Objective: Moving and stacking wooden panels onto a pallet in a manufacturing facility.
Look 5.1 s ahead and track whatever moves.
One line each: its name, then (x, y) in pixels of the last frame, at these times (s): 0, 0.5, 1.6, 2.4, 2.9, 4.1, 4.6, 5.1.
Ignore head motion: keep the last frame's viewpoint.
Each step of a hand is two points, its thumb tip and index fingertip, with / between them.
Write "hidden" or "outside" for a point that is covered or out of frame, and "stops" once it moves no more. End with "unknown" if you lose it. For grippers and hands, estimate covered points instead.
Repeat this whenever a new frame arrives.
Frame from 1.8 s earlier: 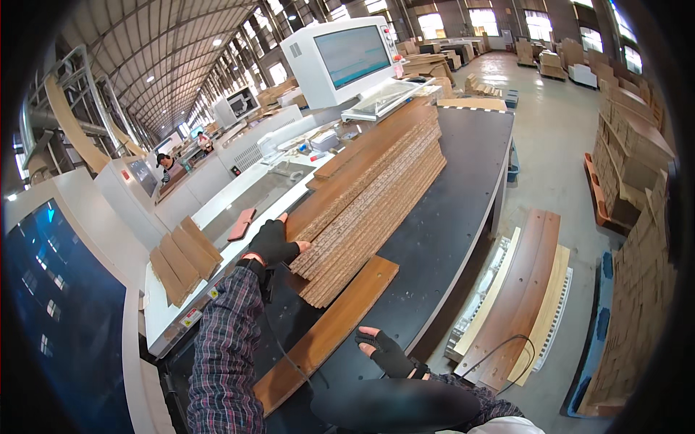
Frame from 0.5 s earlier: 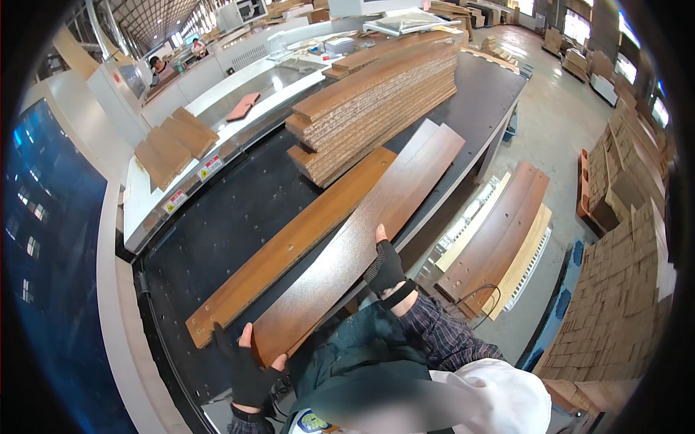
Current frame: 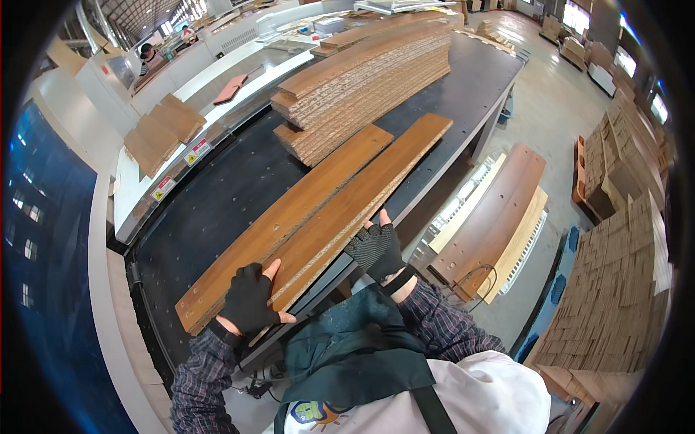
pair of plain brown wooden panels: (358, 203) (348, 210) (350, 216) (356, 226) (240, 152) (200, 218) (189, 198) (186, 189)
left hand: (294, 321)/(275, 261) (284, 315)/(286, 265) (296, 314)/(283, 279) (294, 317)/(280, 304) (179, 272)/(164, 236) (176, 251)/(171, 241) (158, 237)/(156, 236) (146, 241)/(146, 243)
right hand: (382, 208)/(352, 209) (367, 221)/(353, 218) (339, 252)/(333, 226) (400, 182)/(383, 175) (259, 137)/(235, 135) (254, 191)/(229, 171) (218, 177)/(217, 171) (237, 137)/(243, 127)

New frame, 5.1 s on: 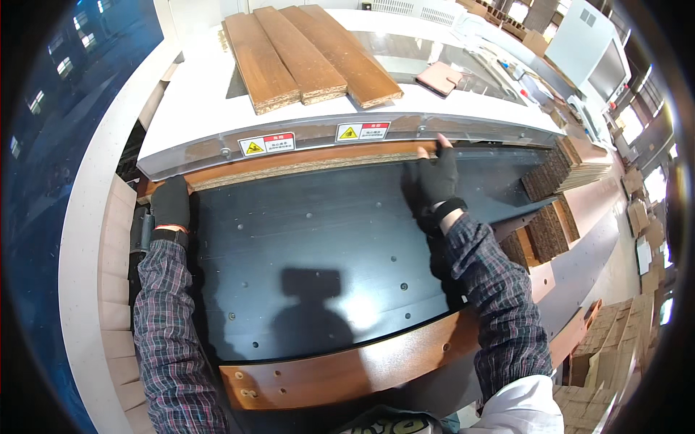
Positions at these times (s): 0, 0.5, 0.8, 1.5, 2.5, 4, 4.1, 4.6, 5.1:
pair of plain brown wooden panels: (299, 163) (280, 172) (294, 165) (307, 164) (289, 168) (366, 329) stops
brown wooden panel with drilled holes: (391, 361) (391, 361) (391, 361) (391, 361) (391, 361) (429, 342) (426, 337) (476, 347) (473, 364)
brown wooden panel with drilled holes: hidden hidden hidden hidden hidden (428, 353) (425, 349) (474, 356) (476, 358)
left hand: (187, 185)/(185, 187) (251, 198)/(236, 196) (249, 174)/(234, 182) (252, 178)/(234, 186) (255, 175)/(238, 181) (330, 397)/(323, 338) (325, 386)/(314, 332) (332, 430)/(315, 399) (325, 419)/(336, 413)
right hand: (417, 150)/(428, 141) (439, 153)/(438, 146) (450, 161)/(450, 147) (444, 151)/(449, 143) (406, 154)/(404, 159) (511, 378)/(513, 350) (498, 383)/(501, 354) (432, 390)/(420, 354) (427, 392)/(432, 363)

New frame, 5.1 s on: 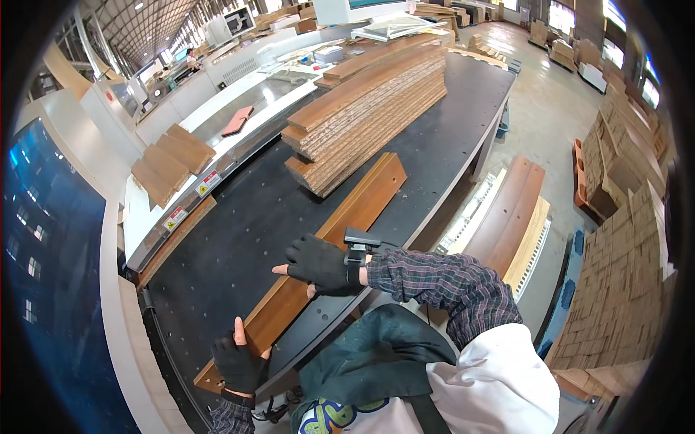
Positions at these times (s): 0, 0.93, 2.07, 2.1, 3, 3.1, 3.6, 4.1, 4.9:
brown wooden panel with drilled holes: (320, 255) (308, 297) (312, 283) (313, 283) (324, 283) (321, 282) (317, 288) (297, 285) (295, 278)
brown wooden panel with drilled holes: (318, 250) (295, 298) (305, 283) (306, 281) (332, 295) (330, 294) (330, 300) (313, 295) (307, 289)
black air blow gun with coiled hose: hidden hidden hidden hidden hidden hidden (246, 411) (273, 411) outside
left hand: (264, 353)/(232, 321) (256, 374)/(238, 366) (250, 371)/(230, 366) (251, 372)/(231, 367) (245, 369)/(240, 362) (244, 365)/(244, 360) (211, 398)/(218, 402) (275, 412)/(264, 416) (231, 427)/(238, 424)
right hand: (315, 298)/(278, 267) (332, 288)/(319, 268) (349, 259)/(340, 240) (350, 258)/(339, 240) (359, 252)/(344, 236) (354, 256)/(333, 234) (372, 265)/(326, 239) (350, 257)/(312, 228) (306, 409)/(272, 379)

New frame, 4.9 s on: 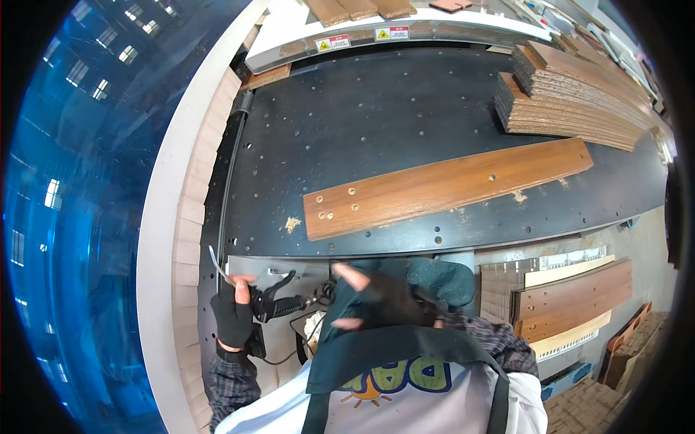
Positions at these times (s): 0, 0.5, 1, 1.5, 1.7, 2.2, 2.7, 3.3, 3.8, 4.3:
brown wooden panel with drilled holes: (451, 183) (467, 176) (465, 172) (464, 168) (471, 166) (474, 163) (483, 165) (480, 137) (470, 146) (470, 146)
brown wooden panel with drilled holes: (453, 204) (470, 195) (468, 189) (471, 186) (476, 185) (478, 189) (478, 189) (478, 189) (478, 191) (491, 208)
black air blow gun with coiled hose: (258, 301) (513, 244) (455, 301) (548, 262) (515, 270) (549, 252) (484, 281) (518, 262) (431, 283) (536, 259)
left hand: (246, 281)/(255, 281) (340, 252)/(336, 176) (337, 234)/(334, 176) (335, 233)/(333, 178) (339, 229)/(339, 176) (344, 222)/(347, 176) (351, 219)/(388, 195) (378, 141)/(385, 123) (333, 193)/(337, 157) (344, 267)/(360, 212)
right hand: (343, 318)/(341, 265) (483, 285)/(488, 255) (456, 314)/(463, 308) (527, 274)/(522, 275) (498, 288)/(497, 286) (526, 263)/(521, 262) (476, 296)/(475, 290) (497, 276)/(494, 272) (437, 302)/(439, 290) (508, 271)/(506, 265)

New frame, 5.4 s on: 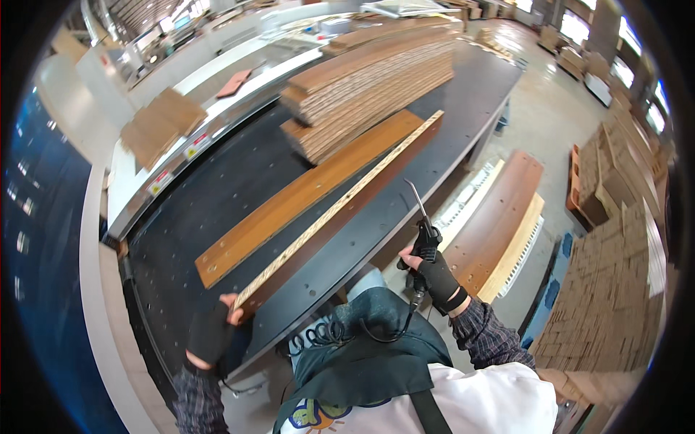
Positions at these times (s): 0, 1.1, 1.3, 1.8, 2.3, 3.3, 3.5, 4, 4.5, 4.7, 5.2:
brown wooden panel with drilled holes: (342, 208) (349, 224) (341, 233) (333, 244) (333, 244) (346, 228) (372, 223) (404, 234) (502, 249) (505, 244) (497, 232)
black air blow gun with coiled hose: (426, 239) (428, 239) (383, 264) (269, 406) (256, 411) hidden hidden hidden hidden hidden hidden
left hand: (240, 311)/(236, 299) (255, 331)/(258, 309) (274, 336)/(267, 313) (299, 397)/(281, 385) (267, 404)/(260, 402) (278, 346)/(246, 307) (275, 351)/(264, 317) (334, 345)/(337, 336) (376, 328)/(381, 304) (352, 327)/(357, 308) (353, 324)/(355, 307)
right hand: (399, 267)/(396, 265) (401, 253)/(398, 245) (359, 286)/(354, 266) (275, 410)/(240, 381) (315, 384)/(296, 370) (332, 349)/(324, 333) (344, 316)/(337, 307) (395, 282)/(380, 273) (498, 264)/(503, 262) (500, 257)/(505, 256) (498, 246)/(501, 248)

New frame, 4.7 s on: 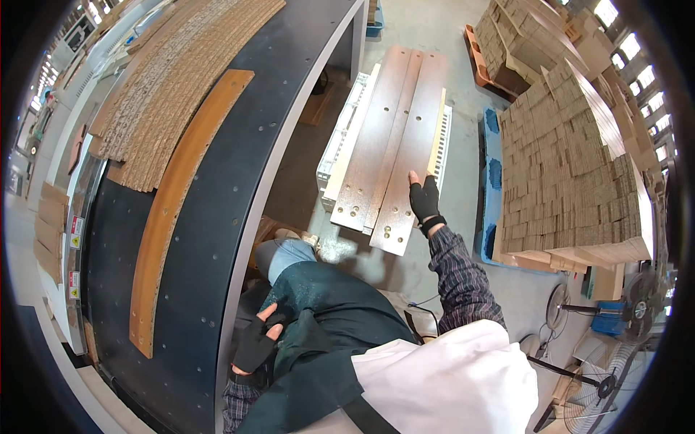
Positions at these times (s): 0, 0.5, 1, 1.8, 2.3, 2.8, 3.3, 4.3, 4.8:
brown wooden panel with drilled holes: (176, 190) (176, 190) (176, 190) (240, 224) (334, 159) (378, 124) (384, 132) (363, 136) (363, 136)
brown wooden panel with drilled holes: (414, 152) (399, 142) (406, 136) stops
left hand: (280, 329)/(276, 307) (278, 328)/(272, 308) (173, 326)/(150, 307) (260, 381)/(213, 358) (275, 306)/(263, 277) (325, 202)/(324, 188) (343, 218)/(329, 193) (325, 269)/(315, 238) (246, 331)/(246, 329)
right hand: (411, 172)/(418, 167) (405, 160)/(411, 159) (414, 161)/(429, 151) (240, 312)/(234, 296) (324, 208)/(319, 198) (384, 160)/(406, 140) (392, 171)/(418, 149) (394, 181)/(402, 157) (225, 236)/(211, 210)

